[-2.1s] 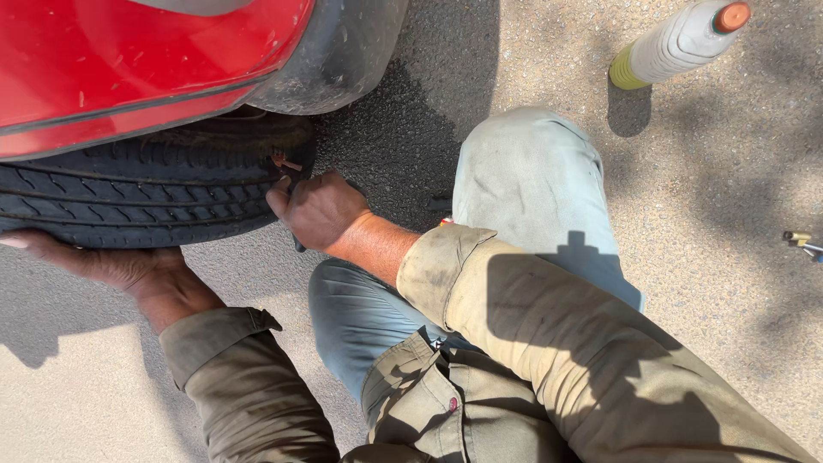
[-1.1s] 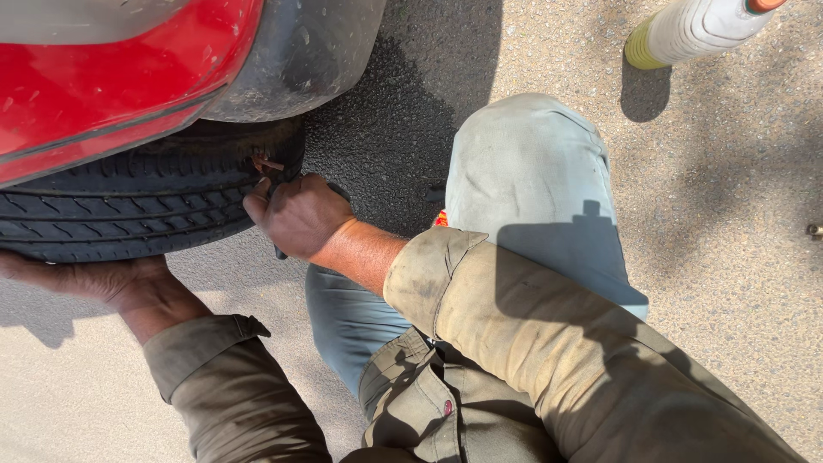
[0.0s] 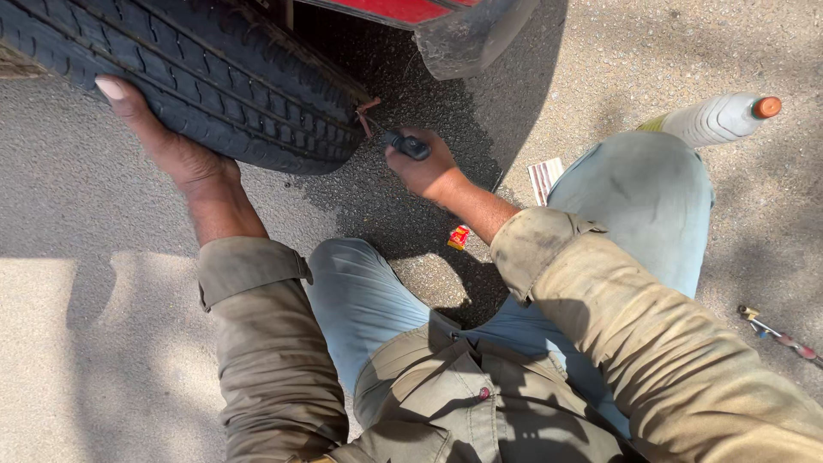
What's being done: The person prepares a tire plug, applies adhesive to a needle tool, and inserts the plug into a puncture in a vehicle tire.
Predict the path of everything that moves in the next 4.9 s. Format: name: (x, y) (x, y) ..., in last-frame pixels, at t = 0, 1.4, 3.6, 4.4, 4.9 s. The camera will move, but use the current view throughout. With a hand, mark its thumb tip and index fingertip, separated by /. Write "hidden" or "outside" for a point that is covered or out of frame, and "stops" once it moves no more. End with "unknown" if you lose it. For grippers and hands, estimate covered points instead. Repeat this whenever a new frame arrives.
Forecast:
black car tire: (199, 84) (260, 98) (302, 113) (286, 113) (283, 114)
black T-handle needle tool with tire plug: (403, 141) (397, 139) (412, 106) (414, 85) (416, 93)
left hand: (121, 109)/(126, 71) (143, 80)/(146, 90) (175, 89)/(190, 99) (347, 85)/(294, 162) (350, 98)/(276, 155)
right hand: (388, 156)/(390, 157) (391, 160)/(402, 149) (395, 119)/(401, 99) (397, 98)/(401, 77) (401, 107)/(403, 88)

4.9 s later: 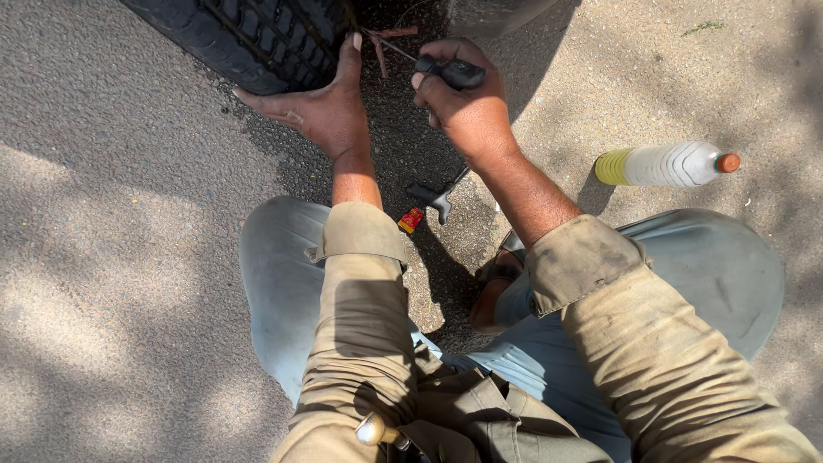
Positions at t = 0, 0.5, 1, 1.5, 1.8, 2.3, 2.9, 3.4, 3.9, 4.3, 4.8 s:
black car tire: (257, 39) (242, 51) outside (198, 10) (224, 12) (223, 17) (219, 22) (220, 25) (217, 21) (226, 23) (253, 23)
black T-handle needle tool with tire plug: (440, 68) (428, 88) (423, 88) (431, 75) (437, 63) (449, 93) (437, 88) (429, 90) (431, 86) (434, 76) (418, 91)
left hand: (352, 44)/(235, 89) (349, 61)/(235, 95) (351, 56)/(236, 94) (355, 57)/(244, 104) (355, 56)/(243, 90) (353, 54)/(242, 95) (352, 63)/(241, 101) (353, 64)/(240, 101) (362, 68)/(252, 110) (364, 66)/(255, 109) (359, 63)/(248, 105)
right hand: (419, 80)/(425, 56) (408, 98)/(414, 69) (412, 103)/(406, 59) (415, 92)/(412, 55) (416, 83)/(409, 68) (429, 100)/(424, 92) (414, 103)/(414, 78) (416, 108)/(413, 71) (419, 93)/(412, 59) (416, 88)/(412, 57) (407, 94)/(399, 60)

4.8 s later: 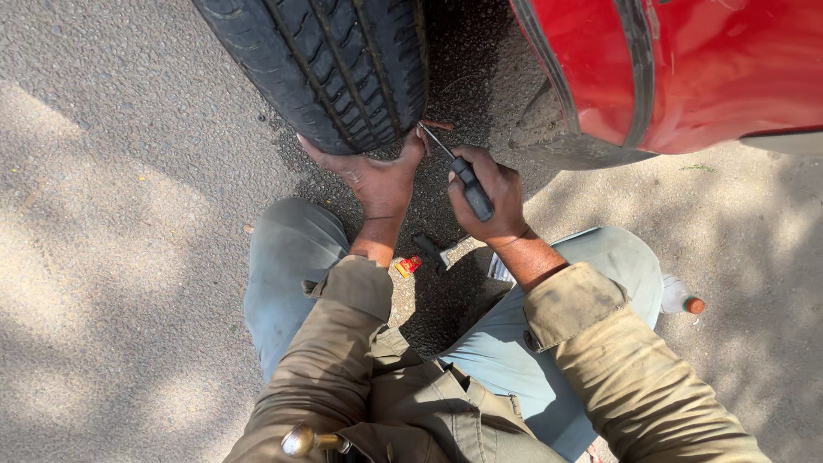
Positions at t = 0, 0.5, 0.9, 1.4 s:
black car tire: (328, 71) (343, 56) (349, 55) (346, 63)
black T-handle needle tool with tire plug: (465, 177) (470, 171) (477, 165) (473, 183)
left hand: (415, 132)/(297, 140) (413, 147)/(309, 129) (412, 148)/(311, 129) (404, 118)/(303, 123)
right hand: (454, 176)/(457, 147) (459, 170)/(464, 142) (465, 167)/(470, 140) (453, 197)/(465, 161)

